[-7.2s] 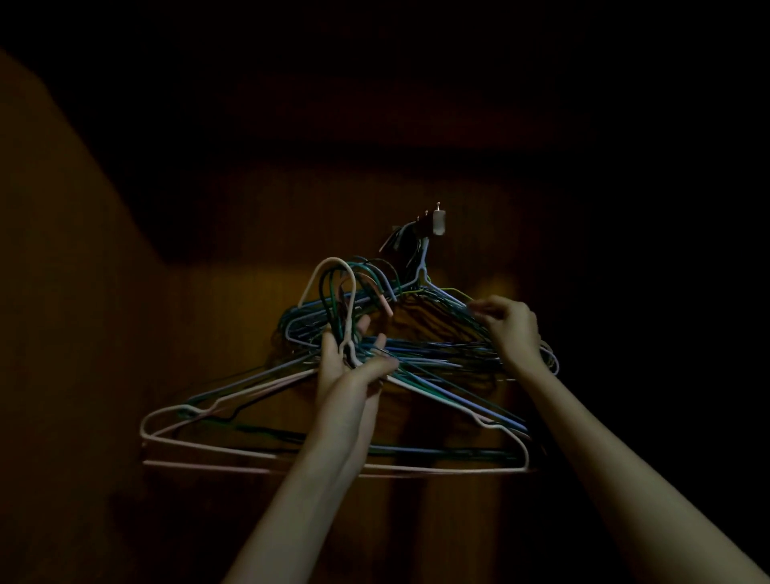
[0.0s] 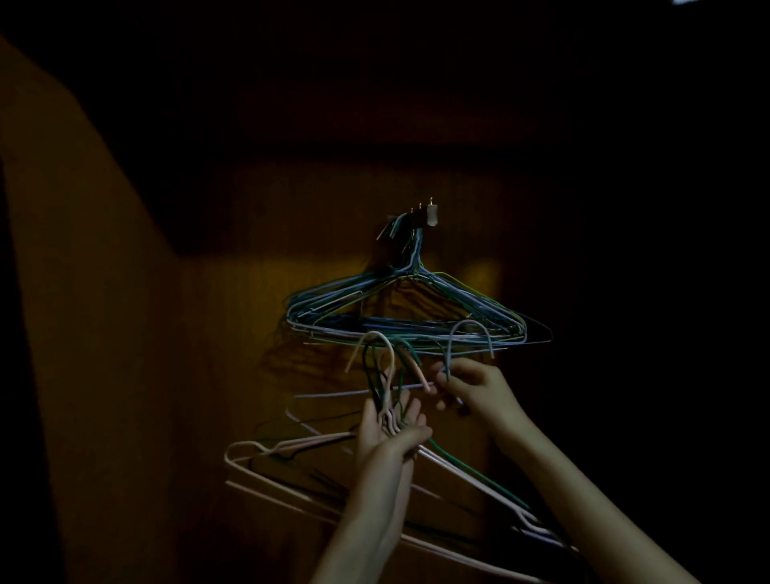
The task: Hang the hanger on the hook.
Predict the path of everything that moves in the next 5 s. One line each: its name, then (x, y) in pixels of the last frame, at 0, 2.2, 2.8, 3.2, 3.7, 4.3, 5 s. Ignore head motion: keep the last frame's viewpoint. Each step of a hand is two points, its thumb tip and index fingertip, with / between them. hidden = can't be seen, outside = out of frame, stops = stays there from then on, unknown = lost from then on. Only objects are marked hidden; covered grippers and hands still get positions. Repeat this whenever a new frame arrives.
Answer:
bunch of wire hangers: hidden (392, 461) (389, 437) (371, 399) (372, 382) (378, 400) (399, 423)
light blue wire hanger: (427, 446) (417, 411) (443, 329) (429, 295) (423, 304) stops
green wire hanger: hidden (404, 455) (397, 431) (381, 394) (381, 378) (386, 395) (406, 418)
pink wire hanger: hidden (394, 468) (390, 444) (374, 406) (376, 388) (382, 405) (402, 428)
right hand: (438, 377)/(430, 372) (463, 404)/(468, 398) (486, 312)/(485, 312) (466, 269)/(464, 270) (451, 280)/(450, 282) (463, 287)/(460, 276) (424, 355)/(415, 355)

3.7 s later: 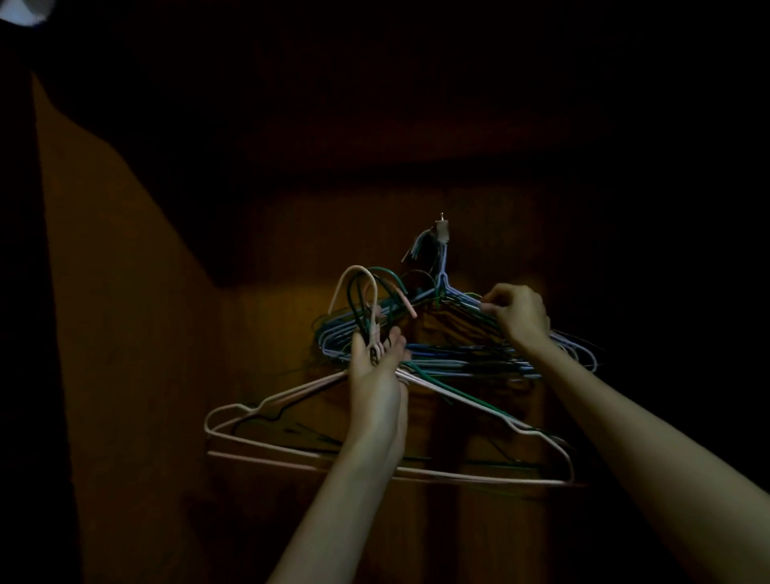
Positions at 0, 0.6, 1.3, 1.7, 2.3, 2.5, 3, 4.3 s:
bunch of wire hangers: (383, 417) (389, 437) (406, 466) (398, 474) (380, 511) (385, 529) (387, 532) (404, 490)
dark green wire hanger: hidden hidden (416, 461) (430, 429) (437, 488) (439, 498) (444, 504) (452, 422)
green wire hanger: (392, 412) (398, 432) (415, 461) (408, 468) (394, 505) (398, 521) (401, 524) (415, 485)
pink wire hanger: (386, 424) (394, 443) (410, 474) (402, 481) (382, 519) (388, 534) (392, 539) (406, 497)
left hand: (399, 345)/(362, 323) (404, 372)/(354, 350) (425, 382)/(408, 345) (417, 402)/(389, 354) (402, 443)/(354, 390) (407, 457)/(362, 398) (409, 468)/(359, 408) (424, 431)/(375, 380)
right hand: (481, 300)/(480, 303) (490, 308)/(487, 296) (436, 387)/(426, 387) (449, 368)/(442, 370) (439, 404)/(426, 397) (438, 418)/(427, 417) (438, 437)/(444, 439) (490, 394)/(489, 399)

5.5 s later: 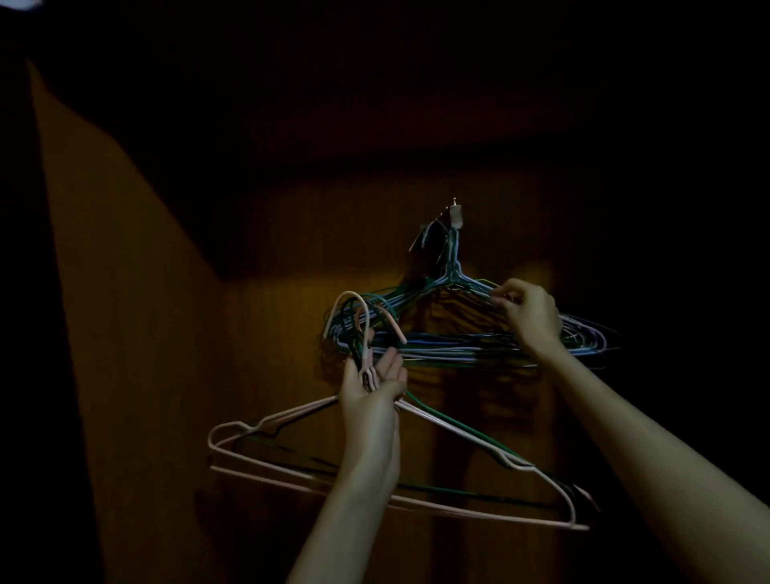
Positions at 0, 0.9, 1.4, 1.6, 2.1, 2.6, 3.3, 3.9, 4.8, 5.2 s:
bunch of wire hangers: (383, 446) (374, 455) (393, 457) (405, 459) (415, 489) (431, 495) (419, 537) (422, 542) (424, 466) (418, 463)
green wire hanger: (395, 440) (387, 448) (407, 452) (421, 454) (433, 431) (467, 458) (479, 539) (468, 481) (474, 403) (489, 347)
pink wire hanger: (391, 450) (385, 462) (398, 463) (410, 466) (419, 494) (435, 499) (422, 544) (425, 549) (428, 471) (423, 470)
left hand: (399, 386)/(360, 345) (392, 391)/(351, 345) (412, 394)/(369, 346) (418, 395)/(375, 358) (416, 412)/(377, 376) (446, 412)/(399, 378) (428, 452)/(389, 414) (426, 452)/(396, 409) (427, 393)/(380, 358) (421, 390)/(379, 356)
right hand: (494, 295)/(491, 293) (489, 301)/(484, 301) (482, 330)/(474, 324) (452, 390)/(446, 386) (464, 391)/(459, 396) (459, 385)/(448, 376) (453, 436)/(448, 427) (454, 405)/(456, 410) (491, 379)/(491, 374) (511, 314)/(499, 305)

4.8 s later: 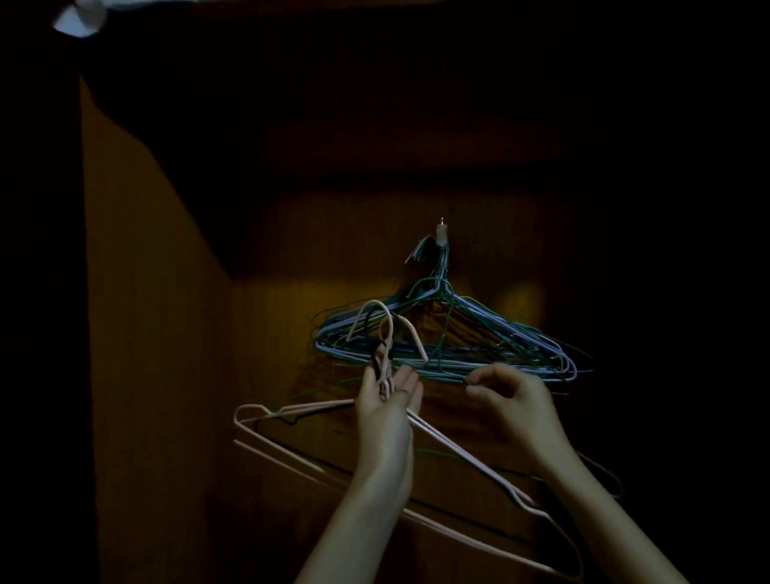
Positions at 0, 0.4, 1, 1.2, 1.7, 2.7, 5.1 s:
bunch of wire hangers: (393, 461) (388, 458) (366, 419) (358, 414) (357, 413) (365, 472) (364, 500)
green wire hanger: (445, 407) (462, 357) (447, 330) (443, 337) (442, 334) (439, 337) hidden
pink wire hanger: (396, 466) (392, 465) (371, 425) (366, 421) (362, 420) (393, 451) (423, 469)
left hand: (401, 394)/(364, 360) (396, 391)/(363, 358) (371, 350)/(344, 324) (362, 339)/(343, 317) (360, 345)/(335, 327) (391, 401)/(369, 357) (370, 395)/(383, 382)
right hand: (465, 387)/(464, 382) (487, 328)/(476, 319) (467, 301)/(463, 301) (466, 311)/(465, 310) (467, 309)/(468, 303) (408, 398)/(398, 399) (422, 398)/(407, 394)

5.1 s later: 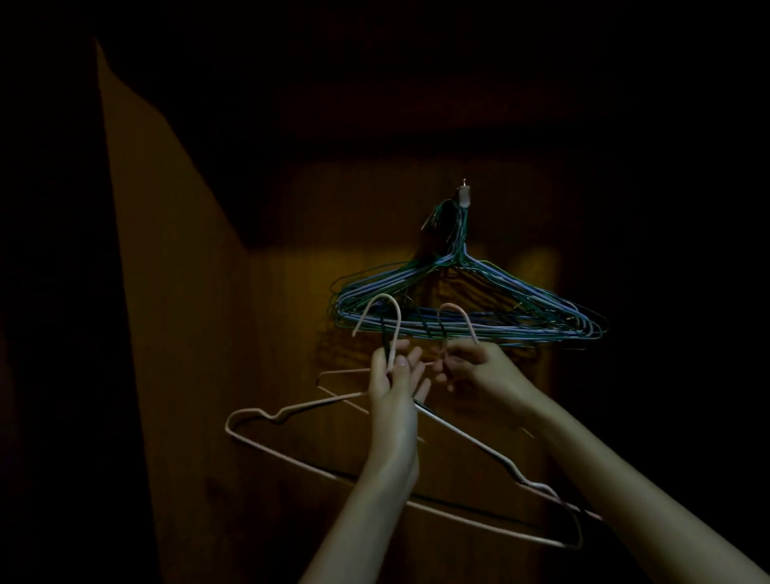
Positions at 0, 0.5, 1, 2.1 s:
bunch of wire hangers: (397, 447) (415, 461) (382, 457) (413, 382)
pink wire hanger: (448, 421) (457, 465) (446, 436) (447, 358)
left hand: (399, 353)/(411, 341) (413, 357)/(432, 350) (401, 363)/(412, 348) (421, 302)/(433, 284)
right hand: (445, 358)/(430, 353) (439, 380)/(432, 372) (440, 376)/(443, 378) (477, 325)/(481, 311)

